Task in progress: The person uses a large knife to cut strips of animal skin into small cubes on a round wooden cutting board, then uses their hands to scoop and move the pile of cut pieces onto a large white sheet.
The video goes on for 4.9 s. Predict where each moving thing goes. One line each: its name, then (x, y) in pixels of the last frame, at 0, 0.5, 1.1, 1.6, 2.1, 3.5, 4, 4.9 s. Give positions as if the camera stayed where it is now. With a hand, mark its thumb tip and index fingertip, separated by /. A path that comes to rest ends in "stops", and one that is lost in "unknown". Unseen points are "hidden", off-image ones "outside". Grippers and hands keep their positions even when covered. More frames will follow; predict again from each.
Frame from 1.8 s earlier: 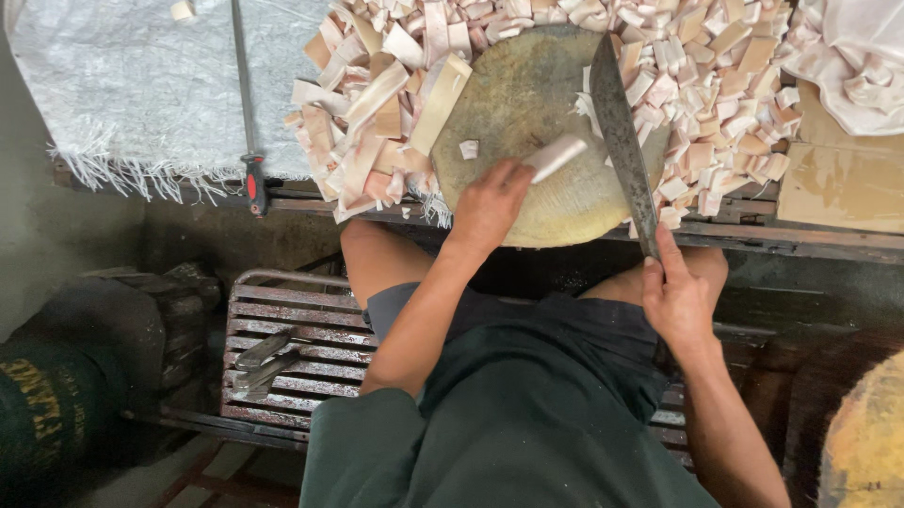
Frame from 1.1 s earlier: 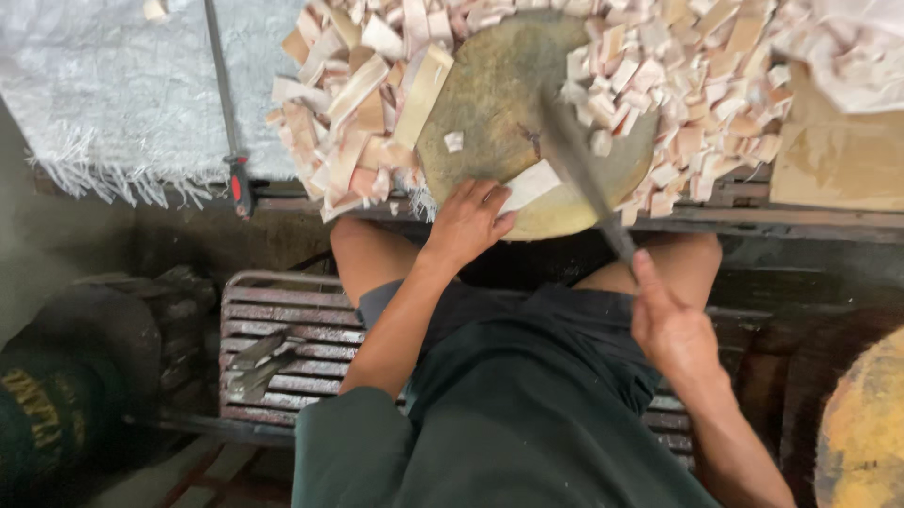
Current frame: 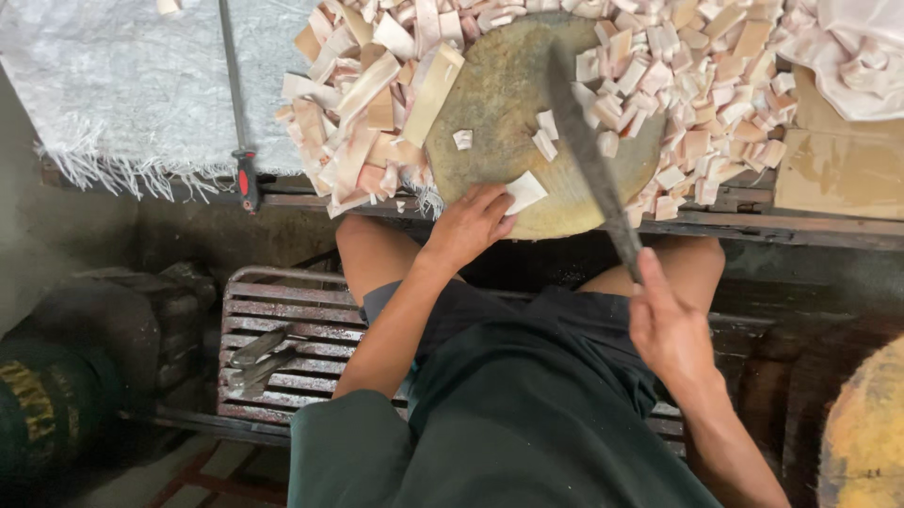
large knife: (603, 190) (583, 190) (573, 189) (619, 133) (613, 166) (621, 167) (605, 176) (570, 200)
wide cream skin strip: (432, 95) (432, 95) (432, 95) (447, 88) (545, 184) (529, 186) (520, 189) (514, 195)
left hand: (512, 219)/(509, 199) (514, 218)/(509, 201) (478, 174)/(471, 153) (456, 116)/(440, 98) (541, 187)/(549, 176) (528, 199)/(519, 171) (516, 202)/(506, 182) (500, 190)/(486, 168)
right hand: (639, 293)/(651, 249) (627, 296)/(634, 249) (616, 303)/(624, 259) (650, 212)/(650, 171) (638, 264)/(651, 223) (651, 293)/(668, 250) (638, 290)/(651, 248) (613, 291)/(616, 245)

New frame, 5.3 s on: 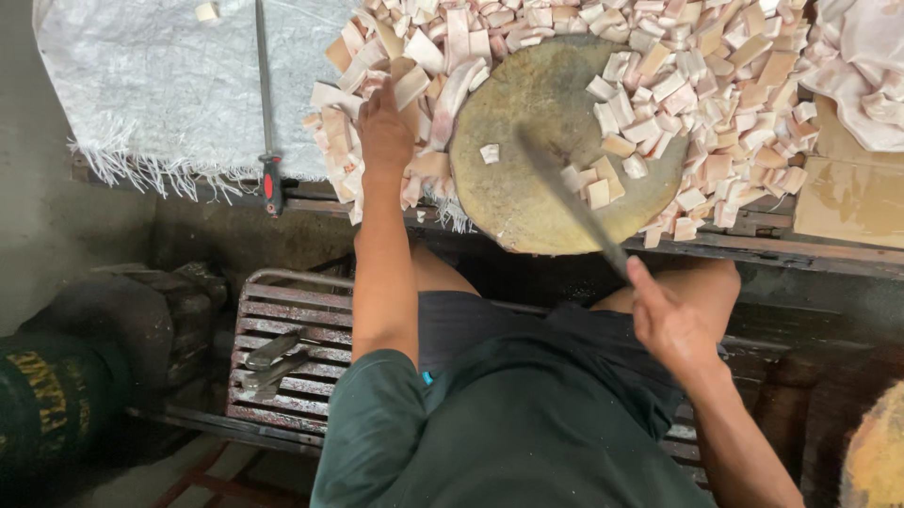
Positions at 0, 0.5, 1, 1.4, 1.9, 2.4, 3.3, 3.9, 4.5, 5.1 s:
large knife: (583, 214) (625, 184) (661, 201) (636, 203) (614, 209) (594, 222) (639, 200) (683, 211) (590, 233) (596, 220)
thick cream skin strip: (403, 93) (508, 171) (544, 212) (539, 213) (534, 215) (528, 220) hidden hidden hidden hidden
tan-backed skin strip: (414, 129) (414, 129) (414, 129) (414, 129) (414, 129) (414, 129) (486, 157) (572, 220) (561, 224) (538, 226)
left hand: (399, 119)/(387, 76) (503, 172)/(503, 152) (520, 244)/(516, 214) (523, 227)/(518, 211) (530, 228)/(521, 208) (527, 228)/(518, 214) (481, 169)/(481, 144) (515, 243)/(513, 208) (523, 240)/(516, 222) (522, 234)/(514, 219)
right hand: (638, 300)/(634, 260) (646, 268)/(653, 234) (662, 322)/(686, 289) (662, 321)/(676, 279) (645, 321)/(659, 279) (631, 327)/(638, 280) (653, 294)/(670, 257) (669, 330)/(699, 295) (629, 326)/(630, 282) (635, 323)/(643, 278)

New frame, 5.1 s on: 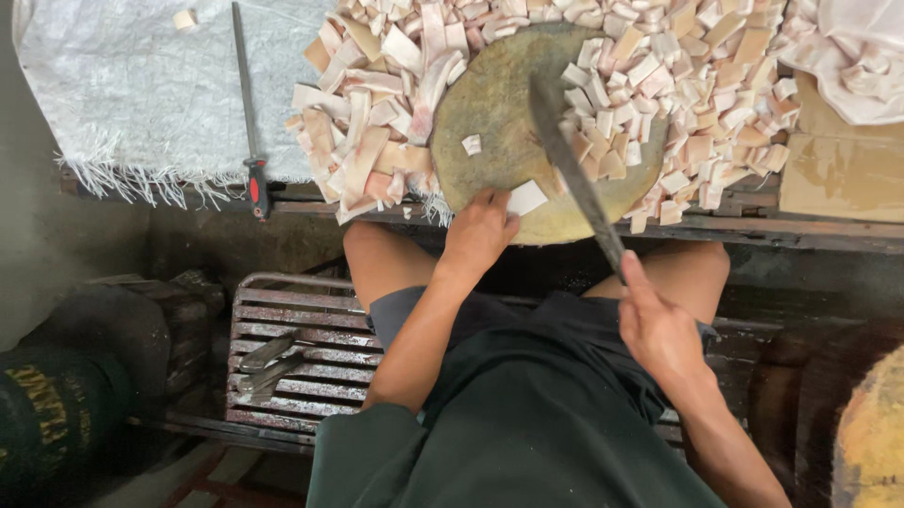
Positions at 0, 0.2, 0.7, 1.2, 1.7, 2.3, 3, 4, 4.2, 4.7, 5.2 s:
large knife: (585, 198) (605, 177) (578, 197) (550, 237) (598, 156) (609, 169) (650, 166) (545, 218) (515, 191) (635, 211) (631, 202)
long pinkish skin strip: (405, 158) (405, 158) (405, 158) (405, 158) (379, 152) (451, 163) (505, 148) (479, 185) (513, 256) (492, 93) (490, 118)
pale half-length skin strip: hidden hidden hidden hidden hidden hidden hidden hidden (532, 126) (532, 126) (544, 153)
left hand: (513, 216)/(504, 202) (519, 214)/(508, 197) (523, 213)/(508, 193) (419, 171)/(408, 145) (374, 162)/(358, 149) (483, 172)/(482, 155) (467, 150)/(457, 138) (458, 228)/(447, 228) (504, 252)/(482, 255) (512, 129)/(456, 82) (512, 188)/(527, 161)
right hand: (627, 299)/(632, 253) (626, 301)/(639, 257) (612, 303)/(623, 266) (617, 324)/(613, 282) (638, 239)/(634, 200) (635, 249)/(641, 212) (655, 273)/(678, 230) (623, 286)/(602, 251) (583, 261)/(570, 228) (651, 295)/(668, 254) (647, 288)/(664, 248)

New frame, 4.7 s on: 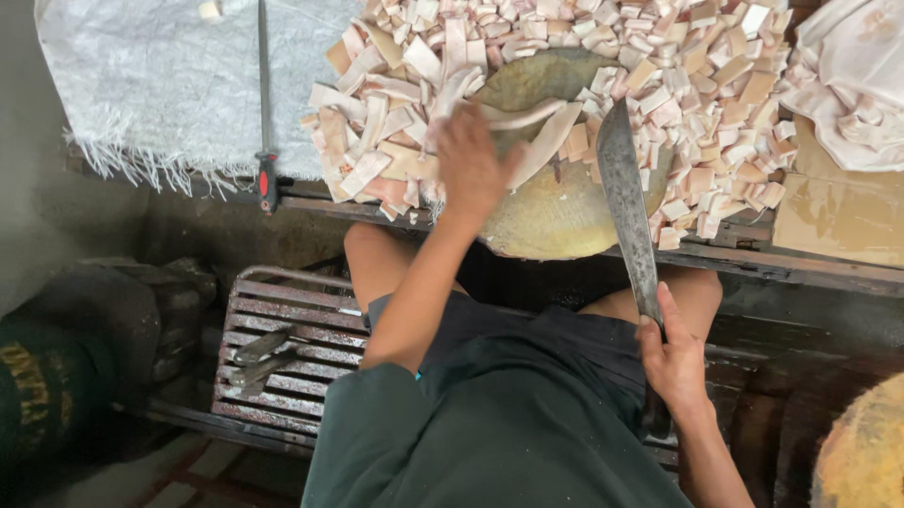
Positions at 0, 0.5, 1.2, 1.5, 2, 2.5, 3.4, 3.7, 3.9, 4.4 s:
large knife: (634, 240) (632, 230) (583, 246) (645, 219) (624, 220) (612, 212) (564, 235) (533, 252) (556, 243) (606, 200)
long pinkish skin strip: (506, 117) (502, 140) (502, 140) (502, 140) (502, 140) (502, 140) (502, 140) (502, 140) (502, 140) (503, 131)
pale half-length skin strip: (545, 144) (551, 178) (539, 230) (533, 229) (528, 233) (527, 229) (516, 236) (514, 237) (512, 236) hidden
left hand: (521, 152)/(471, 104) (517, 209)/(534, 184) (513, 260)/(522, 240) (519, 252)/(523, 236) (518, 252)/(520, 238) (523, 247)/(520, 229) (517, 255)/(508, 238) (508, 264)/(494, 244) (498, 257)/(497, 238) (451, 130)/(466, 89)
right hand: (646, 322)/(664, 284) (642, 315)/(660, 278) (624, 342)/(624, 302) (653, 339)/(676, 304) (637, 337)/(655, 301) (627, 335)/(646, 296) (613, 335)/(614, 294) (593, 341)/(590, 302) (608, 333)/(607, 291) (675, 271)/(657, 239)

